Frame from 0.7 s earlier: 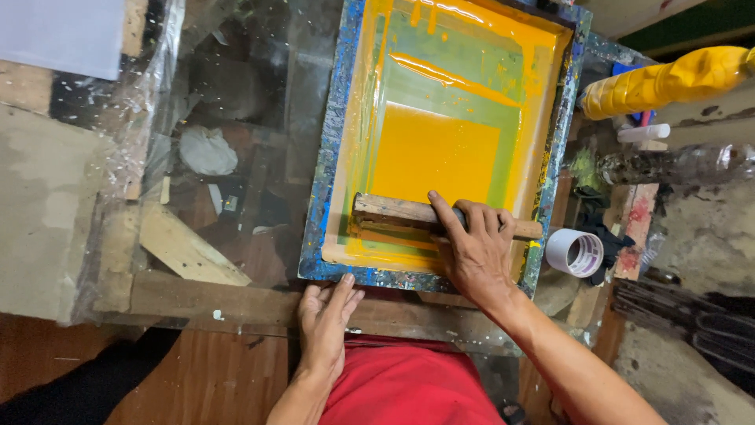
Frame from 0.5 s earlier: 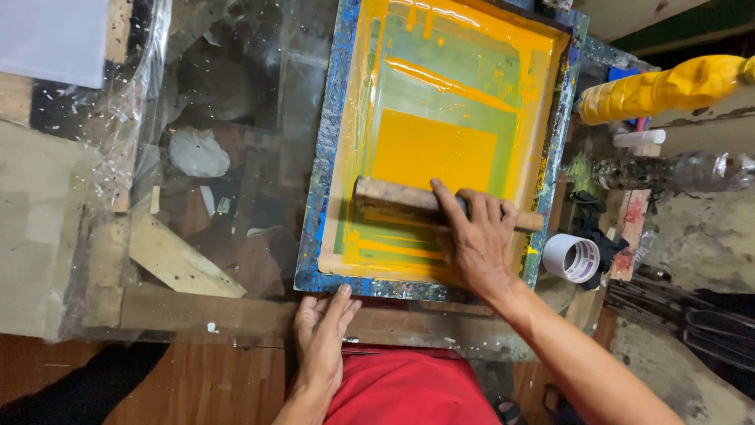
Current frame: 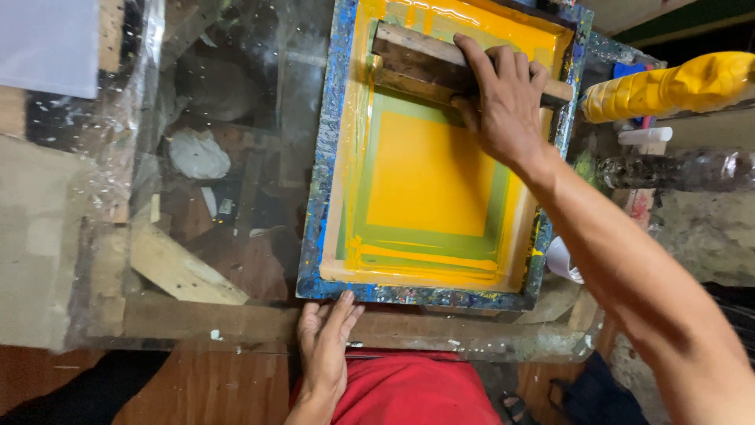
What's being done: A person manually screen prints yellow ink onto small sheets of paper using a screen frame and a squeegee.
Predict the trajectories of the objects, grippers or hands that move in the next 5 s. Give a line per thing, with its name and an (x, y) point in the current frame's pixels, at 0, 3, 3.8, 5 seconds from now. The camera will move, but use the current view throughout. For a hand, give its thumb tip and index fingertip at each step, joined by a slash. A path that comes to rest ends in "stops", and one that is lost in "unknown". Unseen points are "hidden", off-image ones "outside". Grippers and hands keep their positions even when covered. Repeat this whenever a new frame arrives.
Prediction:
wooden squeegee: (470, 71) hidden (534, 247) (474, 294)
left hand: (347, 297)/(338, 286) (151, 335)/(142, 339) (375, 343)/(352, 332) (373, 333)/(355, 315)

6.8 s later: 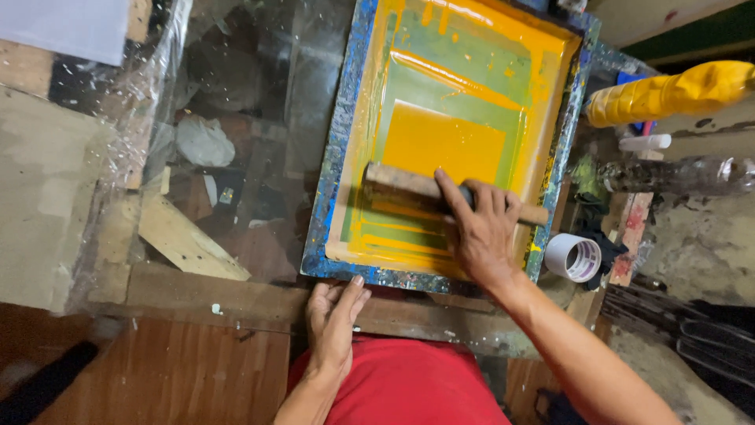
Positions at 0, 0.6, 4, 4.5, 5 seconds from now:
wooden squeegee: (455, 196) (479, 70) (654, 91) (541, 174) (499, 53)
blue screen printing frame: (448, 142) (448, 142) (509, 115) (466, 143) (458, 151)
clear sheet with yellow print: hidden hidden (195, 221) (3, 353) hidden
left hand: (357, 283)/(351, 283) (356, 285)/(349, 283) (144, 313)/(94, 303) (384, 315)/(350, 321) (378, 309)/(358, 309)
right hand: (448, 221)/(442, 178) (468, 100)/(472, 37) (685, 218)/(673, 258) (539, 184)/(554, 147) (474, 69)/(481, 22)

